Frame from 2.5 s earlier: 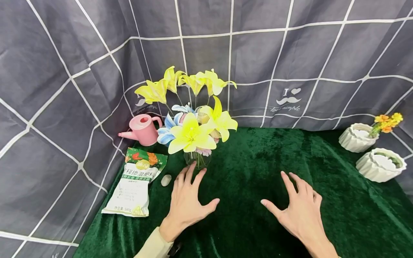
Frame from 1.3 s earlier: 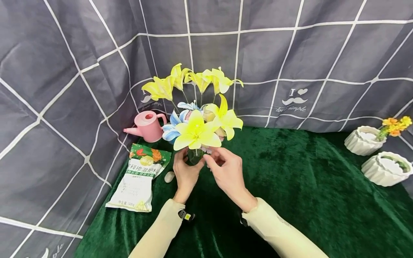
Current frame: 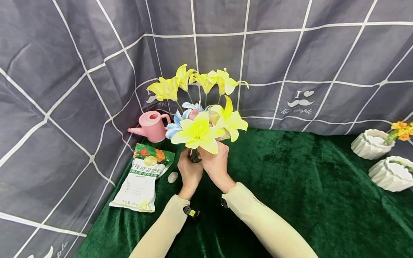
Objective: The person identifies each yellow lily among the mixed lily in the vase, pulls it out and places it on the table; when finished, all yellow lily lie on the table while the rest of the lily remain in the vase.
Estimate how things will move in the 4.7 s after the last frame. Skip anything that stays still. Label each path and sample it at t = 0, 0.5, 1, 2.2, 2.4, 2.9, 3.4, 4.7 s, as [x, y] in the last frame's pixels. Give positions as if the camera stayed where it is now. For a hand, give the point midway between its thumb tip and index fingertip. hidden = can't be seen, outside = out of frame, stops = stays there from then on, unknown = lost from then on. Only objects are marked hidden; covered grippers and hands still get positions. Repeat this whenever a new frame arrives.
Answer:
yellow lily: [198, 134] [206, 133] [216, 128] [287, 114] [306, 116] [332, 128] [332, 137] [327, 141]
right hand: [201, 146] [202, 143] [208, 138] [266, 131] [286, 135] [319, 142] [329, 151] [329, 147]

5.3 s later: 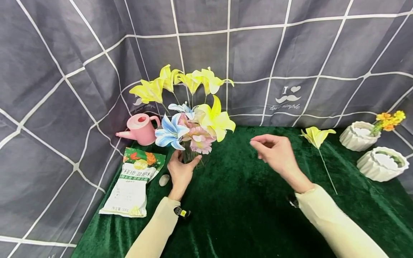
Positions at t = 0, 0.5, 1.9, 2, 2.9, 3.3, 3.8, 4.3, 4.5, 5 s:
yellow lily: [217, 119] [217, 119] [221, 117] [223, 116] [236, 110] [246, 106] [266, 98] [309, 96] [322, 99] [315, 117]
right hand: [253, 141] [220, 132] [217, 130] [218, 129] [224, 120] [232, 114] [249, 108] [287, 107] [301, 113] [312, 130]

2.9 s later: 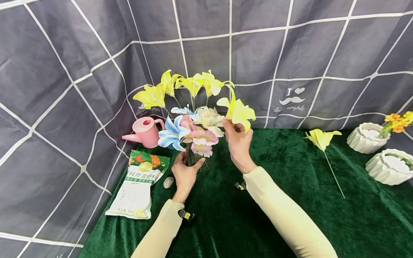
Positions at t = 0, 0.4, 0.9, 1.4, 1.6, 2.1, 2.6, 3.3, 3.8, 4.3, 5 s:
yellow lily: [238, 112] [248, 108] [267, 100] [310, 97] [324, 100] [319, 118] [302, 132] [300, 136] [298, 135] [293, 135] [293, 135]
right hand: [226, 122] [234, 116] [251, 110] [289, 108] [304, 114] [317, 132] [307, 143] [305, 147] [304, 146] [297, 137] [246, 112]

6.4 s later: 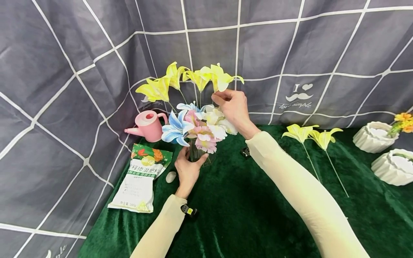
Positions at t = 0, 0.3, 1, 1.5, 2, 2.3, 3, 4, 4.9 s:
yellow lily: [220, 79] [224, 78] [230, 71] [240, 65] [252, 58] [261, 56] [260, 56] [292, 41] [363, 43]
right hand: [215, 96] [217, 94] [222, 89] [229, 84] [237, 77] [244, 74] [245, 74] [273, 60] [331, 61]

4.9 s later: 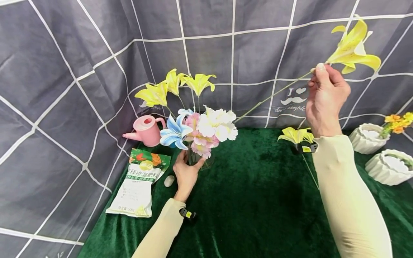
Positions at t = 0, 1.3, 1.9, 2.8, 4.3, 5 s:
yellow lily: [350, 49] [284, 109] [272, 121] [272, 127] [269, 126] [269, 126]
right hand: [320, 66] [282, 124] [274, 134] [274, 140] [265, 109] [216, 99]

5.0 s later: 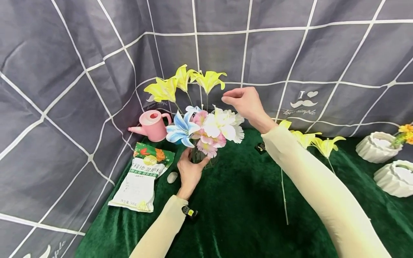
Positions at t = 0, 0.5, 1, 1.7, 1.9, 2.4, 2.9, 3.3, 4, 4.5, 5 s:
yellow lily: [208, 82] [208, 82] [208, 82] [208, 81] [210, 79] [217, 72] [231, 64] [241, 55] [289, 39] [356, 30] [378, 32]
right hand: [225, 98] [210, 99] [208, 106] [207, 106] [209, 104] [216, 100] [225, 93] [231, 85] [263, 71] [309, 61] [330, 71]

